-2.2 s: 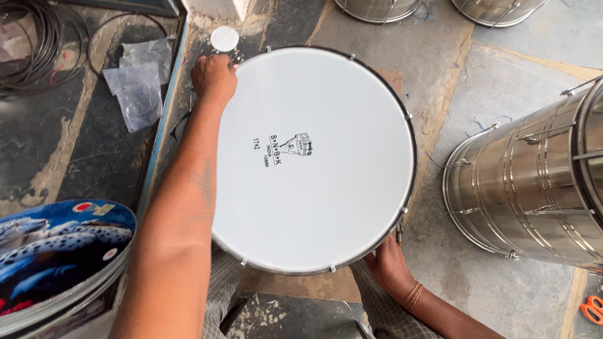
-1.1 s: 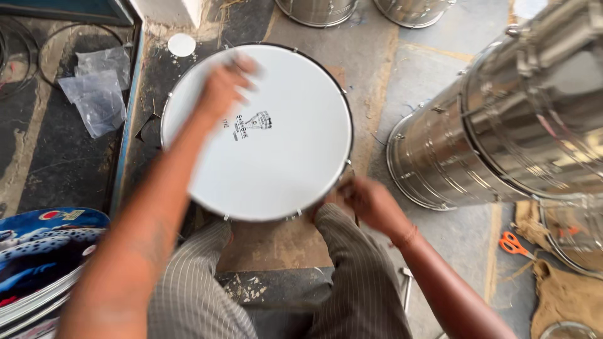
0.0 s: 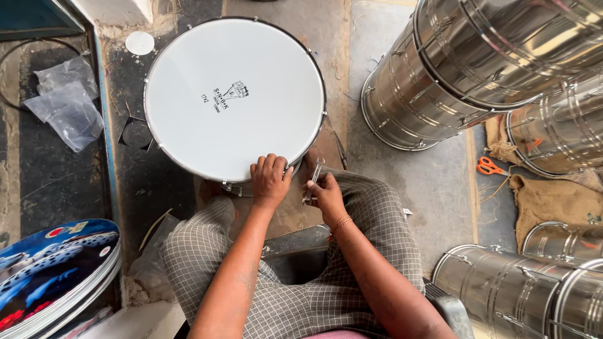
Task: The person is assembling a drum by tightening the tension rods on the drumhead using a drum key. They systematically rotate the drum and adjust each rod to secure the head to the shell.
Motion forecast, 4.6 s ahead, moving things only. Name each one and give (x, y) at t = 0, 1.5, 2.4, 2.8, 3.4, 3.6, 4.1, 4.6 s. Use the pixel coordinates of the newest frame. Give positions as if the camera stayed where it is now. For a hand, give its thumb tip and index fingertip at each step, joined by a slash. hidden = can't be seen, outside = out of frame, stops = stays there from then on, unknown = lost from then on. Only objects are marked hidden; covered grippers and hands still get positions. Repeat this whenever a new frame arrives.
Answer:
small metal drum key wrench: (315, 176) (276, 193) (277, 193) (273, 191) (277, 191) (267, 196) (280, 179) (269, 186)
left hand: (292, 169)/(283, 164) (283, 172)/(275, 170) (282, 172)/(273, 168) (281, 171)/(272, 166) (278, 170)/(267, 164) (278, 169)/(268, 164) stops
right hand: (309, 182)/(312, 180) (281, 177)/(278, 183) (281, 174)/(278, 183) (281, 175)/(276, 181) (271, 192)/(271, 195) (263, 195)/(263, 195) (289, 185)/(289, 185) (264, 194)/(263, 189)

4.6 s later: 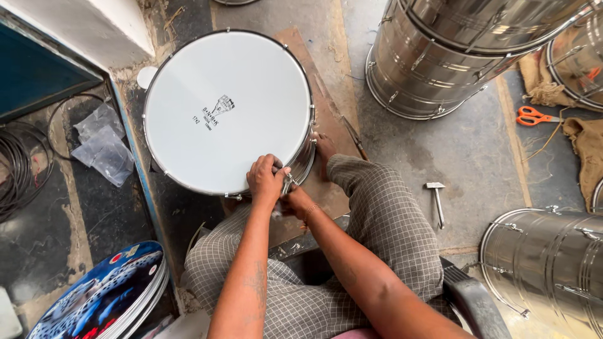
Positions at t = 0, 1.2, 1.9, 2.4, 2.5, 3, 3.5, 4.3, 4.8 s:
steel drum with white printed head: (228, 114) (227, 113) (227, 113) (228, 113) (228, 117) (238, 112) stops
small metal drum key wrench: (286, 187) (288, 184) (290, 182) (300, 181) (301, 179) (312, 148) (336, 100) (322, 151) (315, 176)
left hand: (289, 169)/(278, 168) (289, 168)/(278, 167) (289, 168)/(278, 166) (289, 167)/(280, 166) (288, 167)/(278, 166) (195, 168)/(193, 172) (242, 173)/(242, 182) (298, 173)/(282, 164) (294, 171)/(281, 165)
right hand: (282, 195)/(282, 191) (278, 185)/(277, 184) (276, 189)/(278, 186) (305, 191)/(304, 189) (302, 179)/(303, 179) (301, 151)/(304, 149) (326, 110)/(327, 106) (287, 187)/(286, 183) (322, 181)/(321, 179)

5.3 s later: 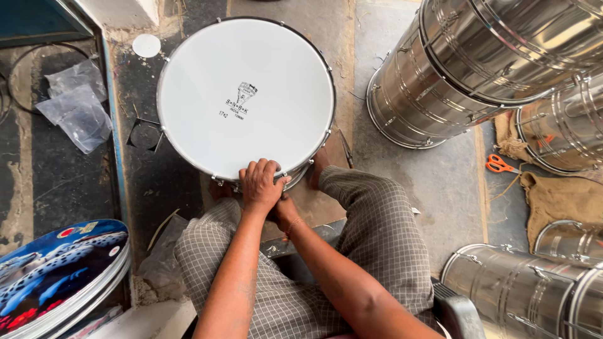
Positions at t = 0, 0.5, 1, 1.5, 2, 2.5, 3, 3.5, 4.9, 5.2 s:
small metal drum key wrench: (306, 177) (316, 167) (310, 175) (304, 183) (299, 191) (300, 192) (301, 192) hidden (291, 198) (297, 191)
right hand: (266, 196)/(264, 195) (316, 180)/(321, 168) (270, 192)/(266, 191) (264, 194)/(264, 194) (285, 204)/(287, 203) (272, 194)/(269, 192) (291, 203)/(292, 203) (278, 192)/(276, 193) (290, 205)/(287, 205) (268, 193)/(268, 191)

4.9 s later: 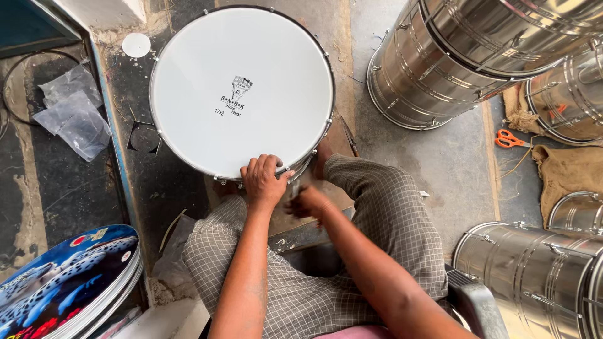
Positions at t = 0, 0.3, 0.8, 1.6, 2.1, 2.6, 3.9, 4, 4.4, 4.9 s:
small metal drum key wrench: (295, 190) (300, 183) (309, 171) (311, 183) (312, 191) hidden hidden hidden (313, 176) hidden
right hand: (294, 198)/(291, 198) (272, 187)/(272, 184) (315, 178)/(316, 173) (280, 191)/(276, 191) (308, 197)/(309, 201) (288, 178)/(289, 183) (278, 182)/(273, 184) (279, 189)/(276, 190) (315, 185)/(316, 184) (275, 181)/(275, 177)

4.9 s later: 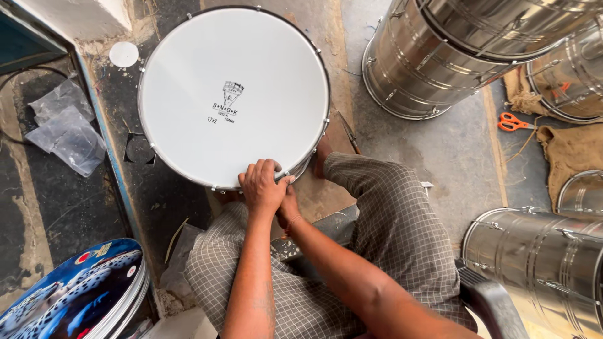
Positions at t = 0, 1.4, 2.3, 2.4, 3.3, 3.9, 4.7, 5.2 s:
small metal drum key wrench: hidden (300, 174) (294, 176) (293, 176) (294, 181) (293, 186) (291, 194) (298, 180)
right hand: (274, 185)/(274, 180) (308, 175)/(309, 173) (299, 183)/(303, 185) (306, 171)/(308, 170) (302, 183)/(306, 186) (273, 187)/(271, 186) (281, 201)/(281, 207) (300, 182)/(300, 185)

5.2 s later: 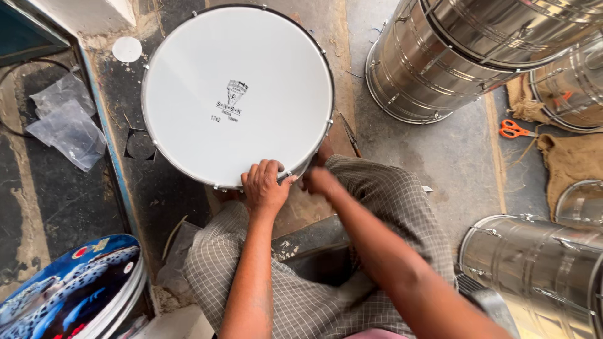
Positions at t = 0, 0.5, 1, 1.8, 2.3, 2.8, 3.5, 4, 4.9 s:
steel drum with white printed head: (237, 97) (238, 100) (240, 98) (238, 99) (241, 98) (238, 100) (241, 101) (230, 101) (227, 112)
small metal drum key wrench: (301, 182) (294, 197) (298, 189) (300, 187) (302, 186) (307, 188) (301, 186) (323, 152) (288, 171)
left hand: (295, 179)/(280, 170) (296, 178)/(280, 171) (297, 180)/(282, 171) (296, 179)/(281, 170) (297, 178)/(282, 169) (295, 178)/(279, 170) (296, 180)/(281, 172) (183, 157)/(172, 168) (243, 187)/(242, 200)
right hand: (302, 185)/(302, 187) (293, 204)/(289, 204) (299, 191)/(298, 193) (282, 182)/(275, 182) (301, 191)/(304, 194) (303, 196)/(302, 199) (302, 191)/(304, 189) (313, 153)/(317, 160) (289, 174)/(290, 179)

